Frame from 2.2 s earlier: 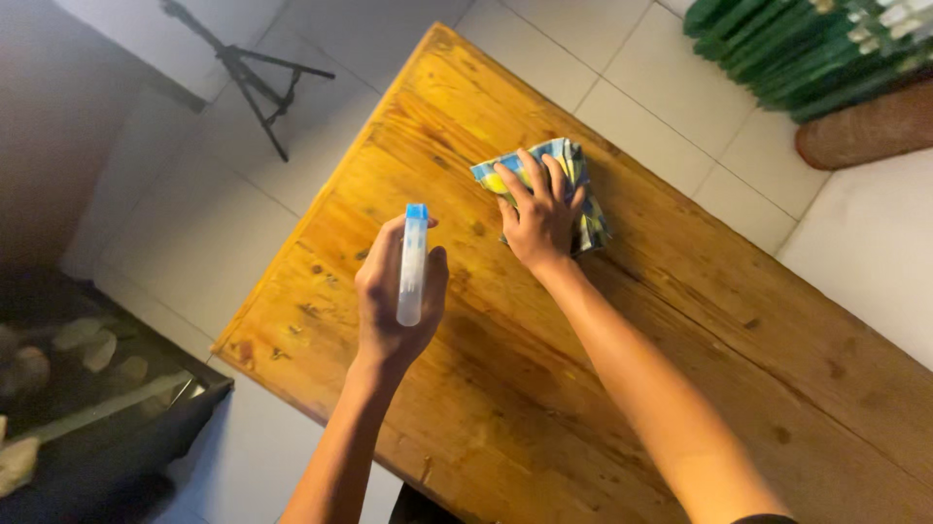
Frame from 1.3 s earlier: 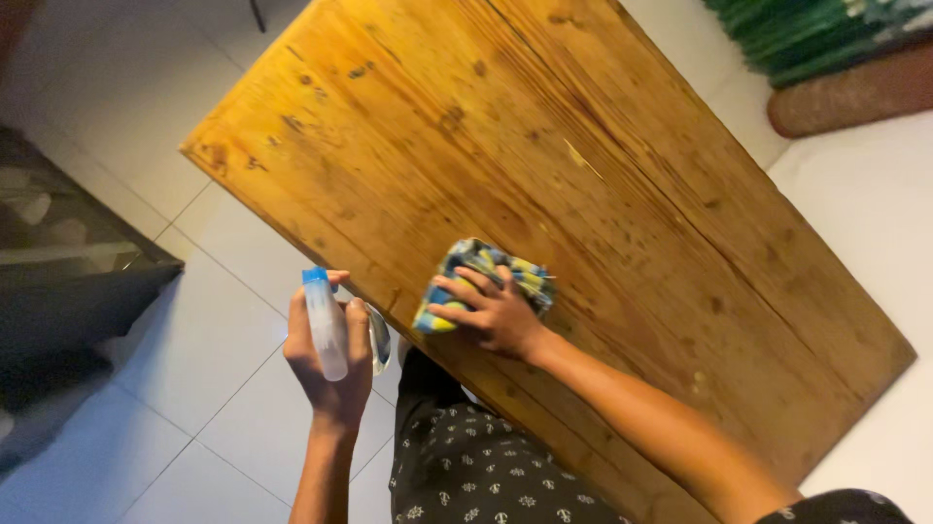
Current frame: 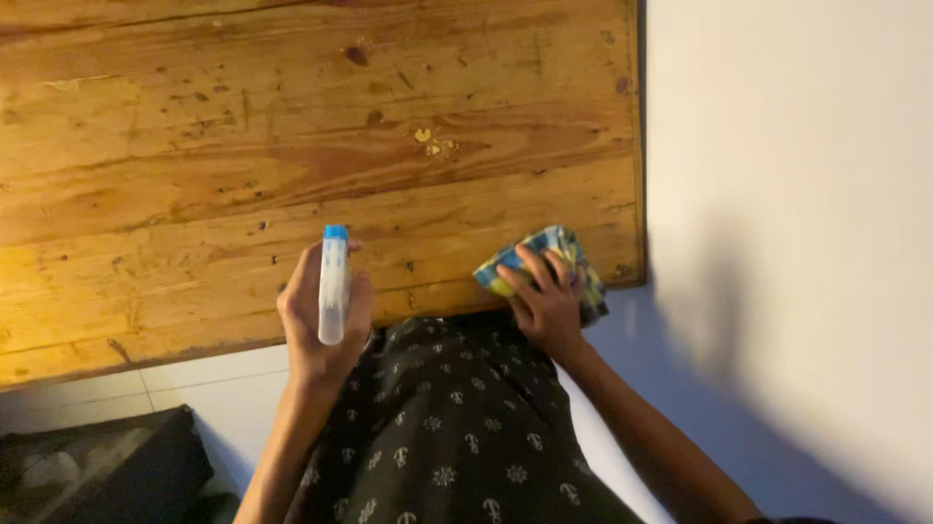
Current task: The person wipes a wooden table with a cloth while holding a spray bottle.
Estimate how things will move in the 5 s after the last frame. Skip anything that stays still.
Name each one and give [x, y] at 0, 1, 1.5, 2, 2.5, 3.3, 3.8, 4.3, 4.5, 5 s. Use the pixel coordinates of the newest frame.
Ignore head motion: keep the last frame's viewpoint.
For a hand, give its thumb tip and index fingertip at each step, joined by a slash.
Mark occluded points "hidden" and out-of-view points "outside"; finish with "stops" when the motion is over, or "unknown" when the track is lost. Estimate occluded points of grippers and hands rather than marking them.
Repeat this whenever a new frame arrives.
clear spray bottle with blue nozzle: [334, 285] [90, 353] outside outside outside [133, 255] [411, 239] [360, 232] [370, 222] [444, 200]
blue and yellow checked cloth: [544, 272] [448, 181] [229, 263] [247, 247] [390, 246] [550, 224] [580, 226] [629, 242] [625, 241] [620, 250]
left hand: [354, 283]/[349, 254] [112, 332]/[100, 311] outside outside outside [165, 248]/[158, 222] [429, 246]/[440, 205] [386, 224]/[386, 197] [392, 216]/[394, 188] [466, 200]/[476, 171]
right hand: [508, 300]/[502, 276] [410, 173]/[411, 146] [217, 288]/[183, 263] [225, 258]/[209, 230] [370, 226]/[379, 202] [528, 210]/[553, 188] [544, 231]/[553, 203] [595, 249]/[608, 221] [593, 246]/[602, 219] [582, 253]/[597, 225]

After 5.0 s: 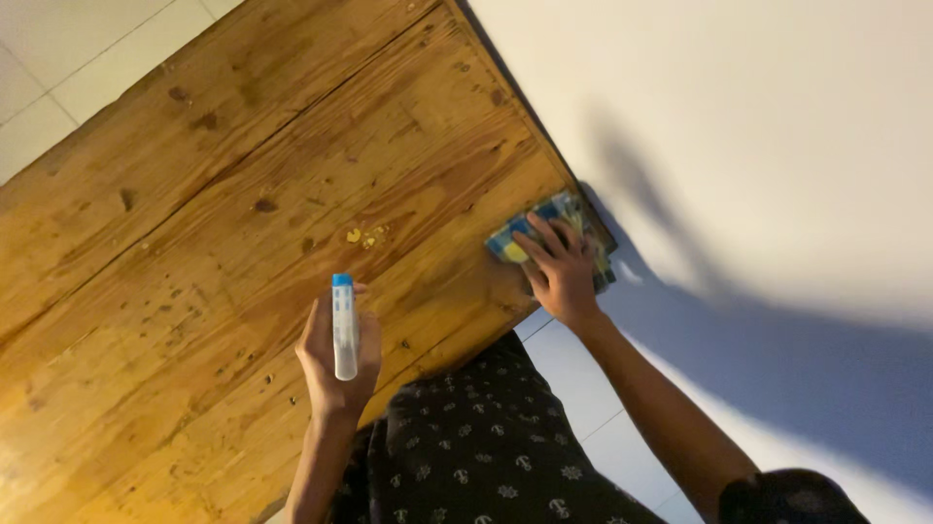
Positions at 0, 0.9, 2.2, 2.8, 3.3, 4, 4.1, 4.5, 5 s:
clear spray bottle with blue nozzle: [344, 327] [369, 351] outside outside outside outside outside outside outside
blue and yellow checked cloth: [553, 243] [565, 221] [320, 360] [218, 458] [284, 419] [113, 479] [170, 452] [210, 520] outside
left hand: [364, 313]/[357, 286] [380, 341]/[368, 311] [180, 516]/[157, 500] outside outside outside outside outside outside
right hand: [524, 263]/[517, 236] [539, 231]/[532, 204] [321, 395]/[289, 381] [240, 491]/[195, 495] [283, 434]/[255, 421] [147, 497]/[90, 511] [200, 469]/[151, 477] outside outside

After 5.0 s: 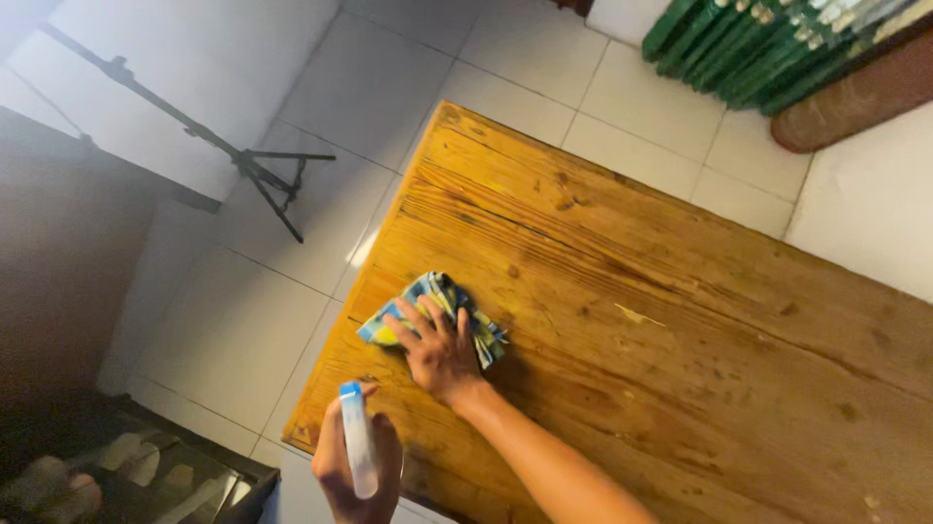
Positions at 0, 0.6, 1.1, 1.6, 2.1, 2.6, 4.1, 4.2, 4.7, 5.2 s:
clear spray bottle with blue nozzle: [359, 440] [653, 405] [647, 447] [443, 406] [426, 373] [609, 402] [524, 402] [552, 405] [704, 502] outside
blue and yellow checked cloth: [433, 319] [719, 416] [705, 410] [459, 328] [530, 306] [639, 348] [626, 320] [684, 366] [830, 429] [772, 365]
left hand: [371, 417]/[361, 394] [667, 400]/[672, 374] [663, 436]/[664, 407] [461, 382]/[460, 361] [446, 358]/[444, 333] [629, 395]/[634, 366] [543, 391]/[543, 366] [575, 395]/[573, 370] [723, 492]/[718, 459] [776, 514]/[771, 481]
right hand: [408, 351]/[389, 319] [681, 424]/[684, 396] [666, 425]/[667, 399] [429, 369]/[411, 340] [502, 334]/[490, 304] [602, 363]/[604, 336] [588, 332]/[591, 301] [644, 369]/[651, 342] [790, 409]/[818, 393] [727, 366]/[747, 344]

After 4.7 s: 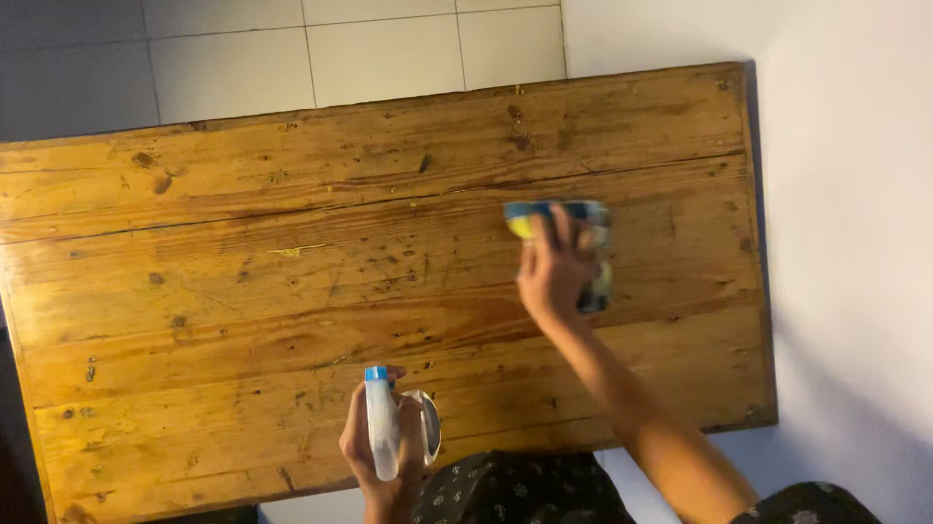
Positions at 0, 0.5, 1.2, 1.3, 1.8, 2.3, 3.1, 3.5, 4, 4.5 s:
clear spray bottle with blue nozzle: [383, 422] [448, 404] [608, 326] [617, 318] [601, 293] [555, 280] [170, 401] outside outside outside
blue and yellow checked cloth: [566, 247] [492, 222] [755, 173] [742, 142] [706, 157] [537, 187] [249, 204] [150, 441] [147, 390] [364, 382]
left hand: [405, 400]/[393, 372] [464, 385]/[451, 359] [622, 315]/[618, 288] [628, 302]/[624, 275] [608, 277]/[603, 248] [566, 268]/[560, 235] [183, 373]/[149, 347] [77, 514]/[28, 509] outside outside
right hand: [531, 249]/[538, 223] [453, 250]/[449, 222] [714, 172]/[728, 151] [702, 151]/[716, 128] [662, 177]/[670, 149] [511, 219]/[502, 189] [221, 230]/[205, 195] [164, 482]/[108, 506] [168, 423]/[111, 429] [385, 418]/[334, 411]

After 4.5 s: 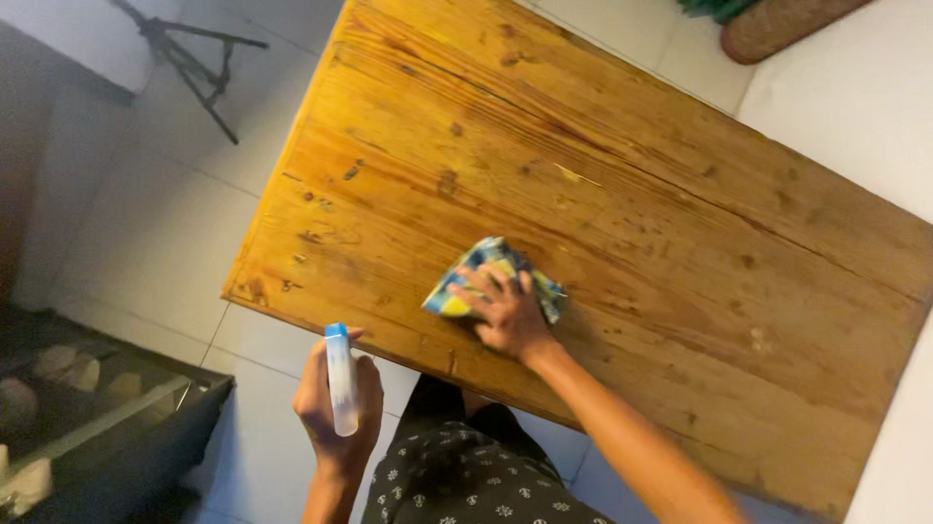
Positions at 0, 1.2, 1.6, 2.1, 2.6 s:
clear spray bottle with blue nozzle: [341, 380] [221, 411] [268, 349] [308, 343] [401, 299]
blue and yellow checked cloth: [493, 284] [263, 300] [530, 332] [451, 326] [669, 386]
left hand: [359, 354]/[352, 330] [229, 389]/[209, 367] [282, 332]/[275, 310] [329, 325]/[330, 308] [420, 290]/[430, 270]
right hand: [483, 326]/[455, 290] [247, 344]/[214, 336] [506, 343]/[510, 313] [427, 349]/[418, 319] [662, 369]/[689, 361]

